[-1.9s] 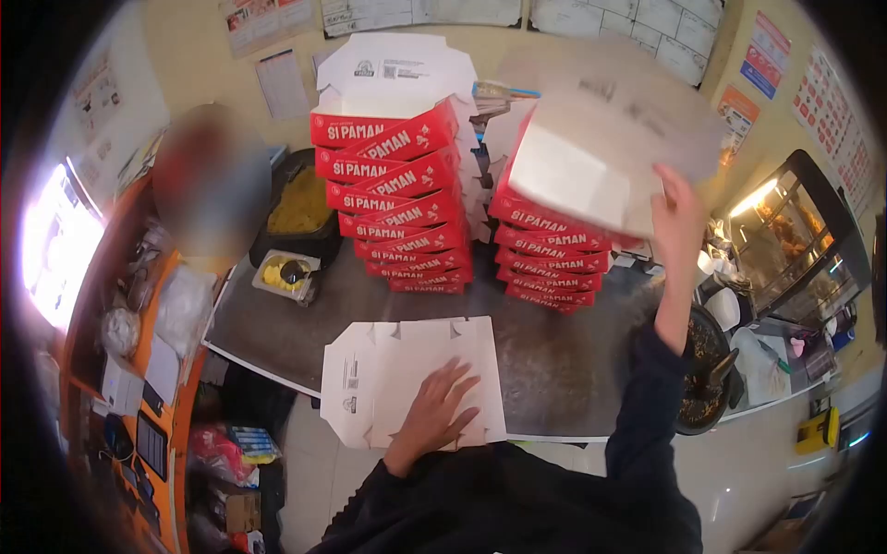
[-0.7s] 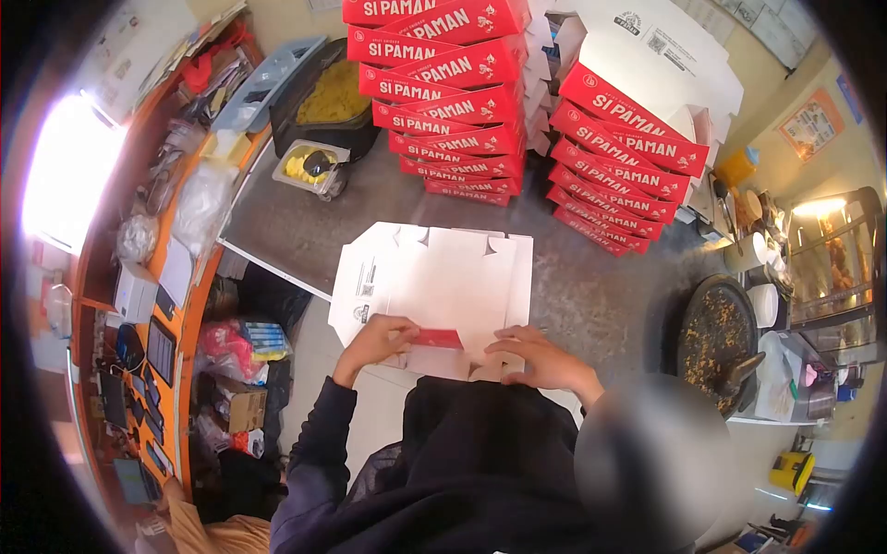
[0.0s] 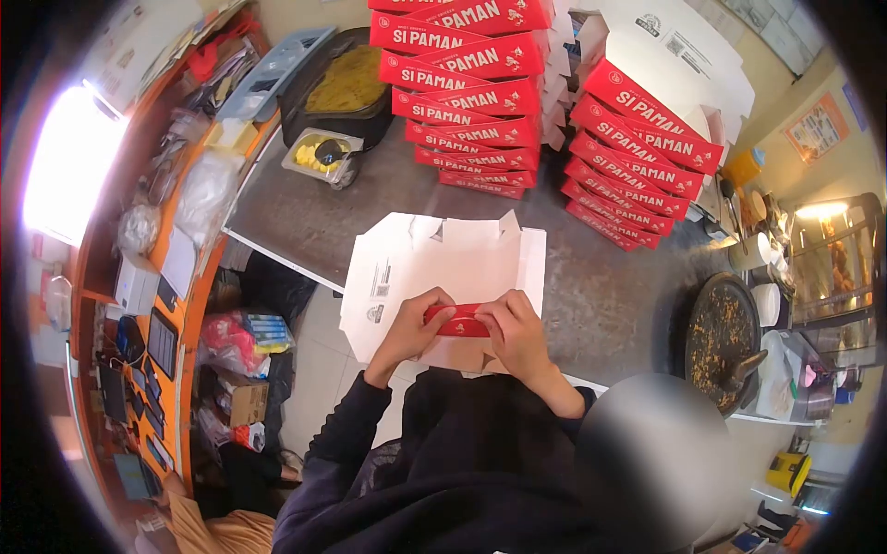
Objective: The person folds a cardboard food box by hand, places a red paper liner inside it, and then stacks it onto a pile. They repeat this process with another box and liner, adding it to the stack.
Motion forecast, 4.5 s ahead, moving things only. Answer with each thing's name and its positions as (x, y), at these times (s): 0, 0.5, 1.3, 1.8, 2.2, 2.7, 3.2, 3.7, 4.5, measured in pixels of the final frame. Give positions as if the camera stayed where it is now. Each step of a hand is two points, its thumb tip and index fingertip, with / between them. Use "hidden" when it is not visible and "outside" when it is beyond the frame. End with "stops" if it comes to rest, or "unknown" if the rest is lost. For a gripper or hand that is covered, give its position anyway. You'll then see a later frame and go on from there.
red and white cardboard food box: (443, 280) (439, 282) (438, 276) (443, 266) (457, 307) (482, 301) (487, 304) (511, 288) (728, 139)
left hand: (450, 310)/(449, 313) (452, 320)/(453, 316) (420, 333)/(422, 328) (444, 327)/(445, 294) (467, 327)/(466, 336) (483, 345)/(485, 348) (491, 344)/(487, 347) (499, 335)/(498, 317) (578, 390)/(594, 334)
right hand: (483, 315)/(485, 310) (482, 318)/(481, 313) (480, 299)/(493, 265) (471, 341)/(502, 291) (508, 330)/(493, 298) (520, 320)/(517, 290) (521, 335)/(526, 314) (531, 310)/(545, 310) (788, 203)/(800, 186)

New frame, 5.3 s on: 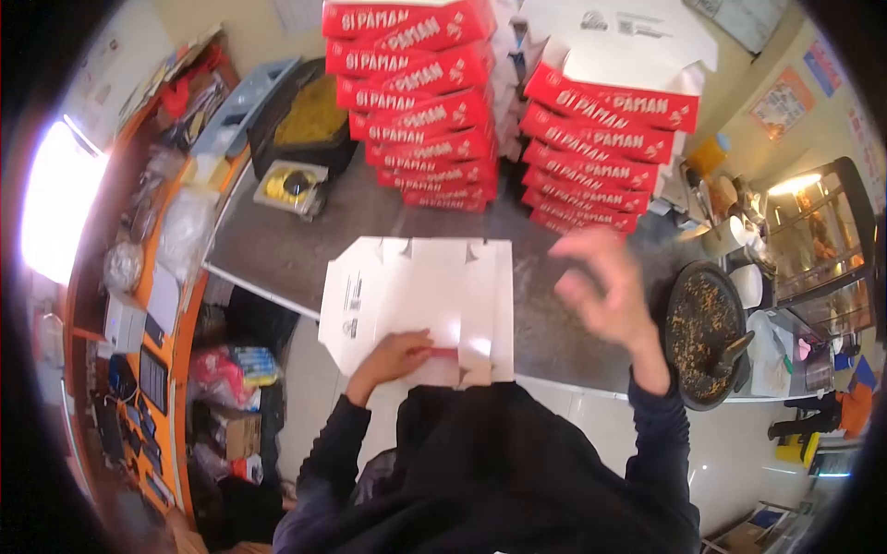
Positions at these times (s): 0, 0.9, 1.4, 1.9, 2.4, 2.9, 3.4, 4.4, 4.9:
red and white cardboard food box: (420, 307) (396, 306) (385, 304) (373, 293) (382, 284) (397, 282) (390, 286) (393, 316) (406, 306)
left hand: (428, 354)/(430, 344) (408, 335)/(410, 332) (375, 358)/(375, 347) (362, 344)/(360, 337) (371, 337)/(369, 334) (386, 338)/(385, 307) (375, 339)/(370, 318) (395, 358)/(400, 354) (401, 342)/(418, 342)
right hand: (567, 283)/(566, 250) (440, 340)/(437, 339) (431, 337)/(433, 332) (394, 343)/(396, 344) (398, 340)/(397, 341) (404, 322)/(403, 320) (426, 315)/(477, 282) (409, 333)/(398, 301) (420, 315)/(422, 285)

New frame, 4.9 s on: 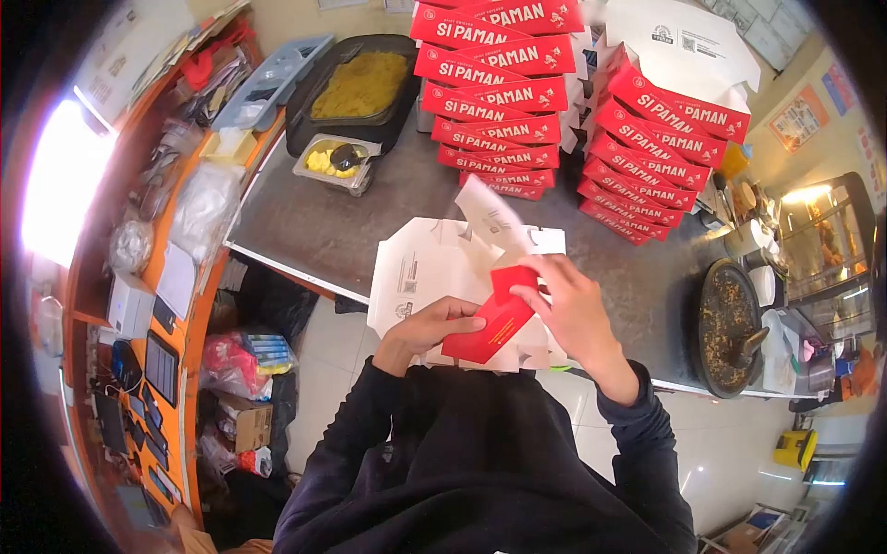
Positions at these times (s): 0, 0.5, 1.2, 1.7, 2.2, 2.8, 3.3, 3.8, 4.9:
red and white cardboard food box: (496, 284) (496, 279) (490, 268) (513, 255) (736, 72) (683, 53) (688, 59) stops
red and white cardboard food box: (432, 277) (432, 277) (432, 277) (432, 277) (432, 277) (503, 290) (495, 284) (487, 274) (478, 258)
left hand: (486, 323)/(498, 323) (486, 312)/(480, 305) (468, 311)/(467, 294) (523, 353)/(513, 268) (544, 351)/(543, 300) (490, 364)/(485, 342) (467, 323)/(469, 325) (483, 312)/(484, 308) (467, 324)/(462, 294)
right hand: (518, 292)/(523, 262) (517, 307)/(519, 282) (510, 295)/(522, 293) (530, 303)/(538, 284) (797, 135)/(796, 114) (731, 74)/(728, 70) (557, 351)/(544, 328) (518, 320)/(523, 317) (484, 312)/(483, 298)

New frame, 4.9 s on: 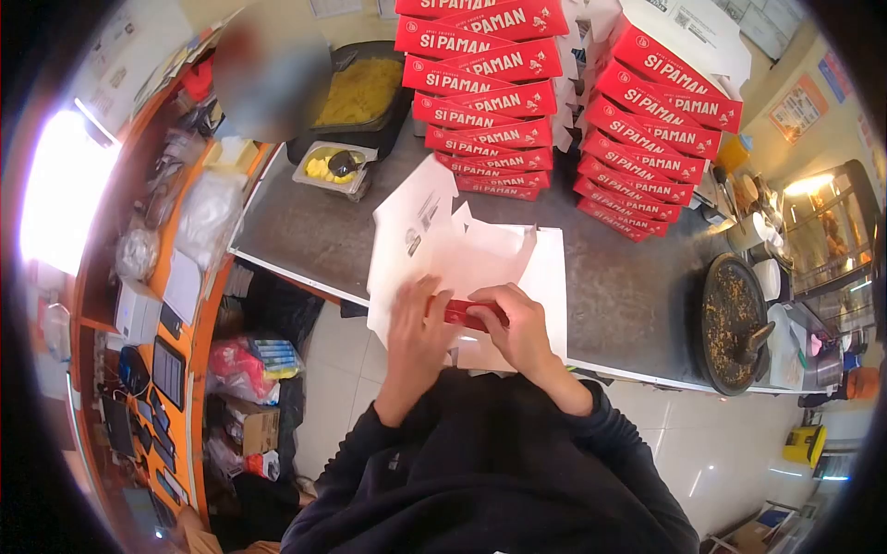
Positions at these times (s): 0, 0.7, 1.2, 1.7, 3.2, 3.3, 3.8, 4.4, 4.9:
red and white cardboard food box: (457, 256) (426, 217) (359, 326) (470, 287) (469, 291) (473, 286) (474, 276) (516, 240) (790, 66)
left hand: (459, 323)/(453, 294) (434, 351)/(413, 315) (275, 363)/(306, 312) (468, 374)/(488, 344) (470, 323)/(463, 318) (453, 320)/(449, 318) (440, 295)/(428, 287) (519, 325)/(513, 269) (568, 353)/(564, 297)
right hand: (476, 311)/(475, 298) (448, 292)/(476, 248) (408, 328)/(396, 314) (523, 340)/(514, 322) (496, 313)/(500, 294) (497, 307)/(510, 294) (485, 293)/(494, 290) (508, 303)/(523, 268) (837, 141)/(830, 112)

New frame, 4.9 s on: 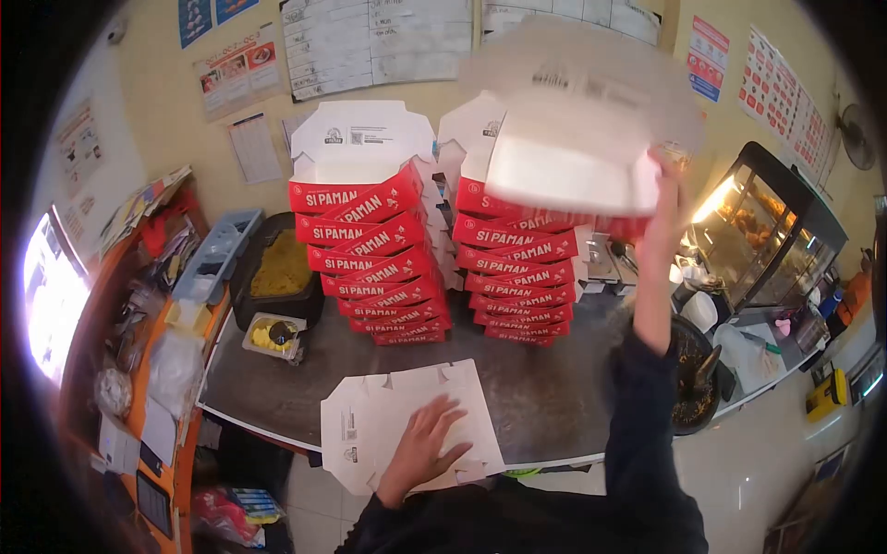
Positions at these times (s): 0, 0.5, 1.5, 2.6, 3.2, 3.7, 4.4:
red and white cardboard food box: (575, 152) (520, 152) (512, 168) stops
red and white cardboard food box: (412, 422) (409, 425) (398, 421) (381, 408) (367, 417) (404, 430) (416, 424)
left hand: (476, 459)/(462, 418) (443, 482)/(435, 467) (411, 446)/(414, 448) (377, 449)/(372, 446) (334, 440)/(362, 425) (397, 455)/(396, 462) (402, 464)/(391, 465)
right hand: (664, 175)/(651, 151) (588, 128)/(579, 132) (442, 443)/(438, 436) (405, 449)/(395, 435) (405, 455)/(422, 421) (404, 450)/(394, 430) (416, 452)/(416, 433)

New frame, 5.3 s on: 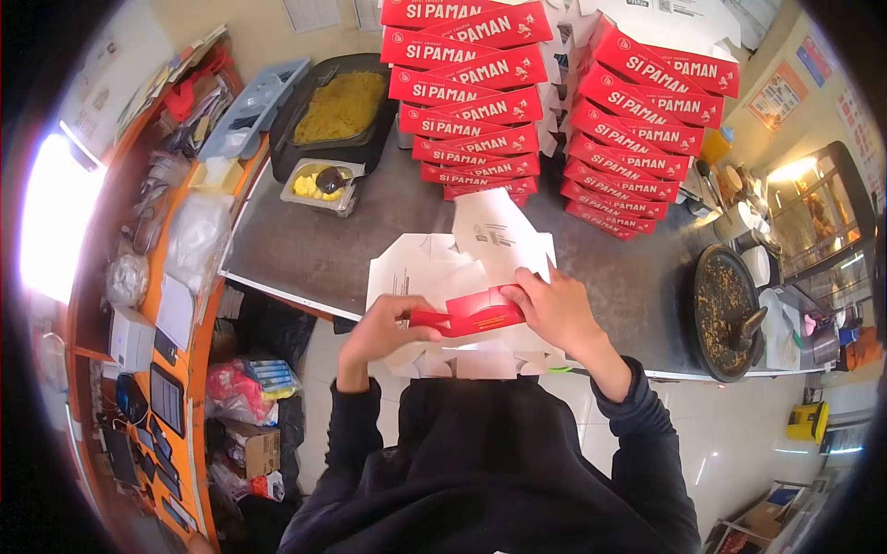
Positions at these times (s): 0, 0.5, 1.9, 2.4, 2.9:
red and white cardboard food box: (478, 284) (481, 277) (644, 13) stops
pile of flat white box blanks: (464, 305) (464, 305) (467, 301) (469, 306) (549, 313)
left hand: (438, 326)/(441, 322) (451, 306)/(455, 285) (401, 316)/(363, 294) (411, 310)/(377, 297) (497, 311)/(476, 298)
right hand: (505, 293)/(522, 284) (503, 304)/(509, 297) (730, 17)/(724, 12) (539, 288)/(558, 275) (624, 304)/(633, 301)

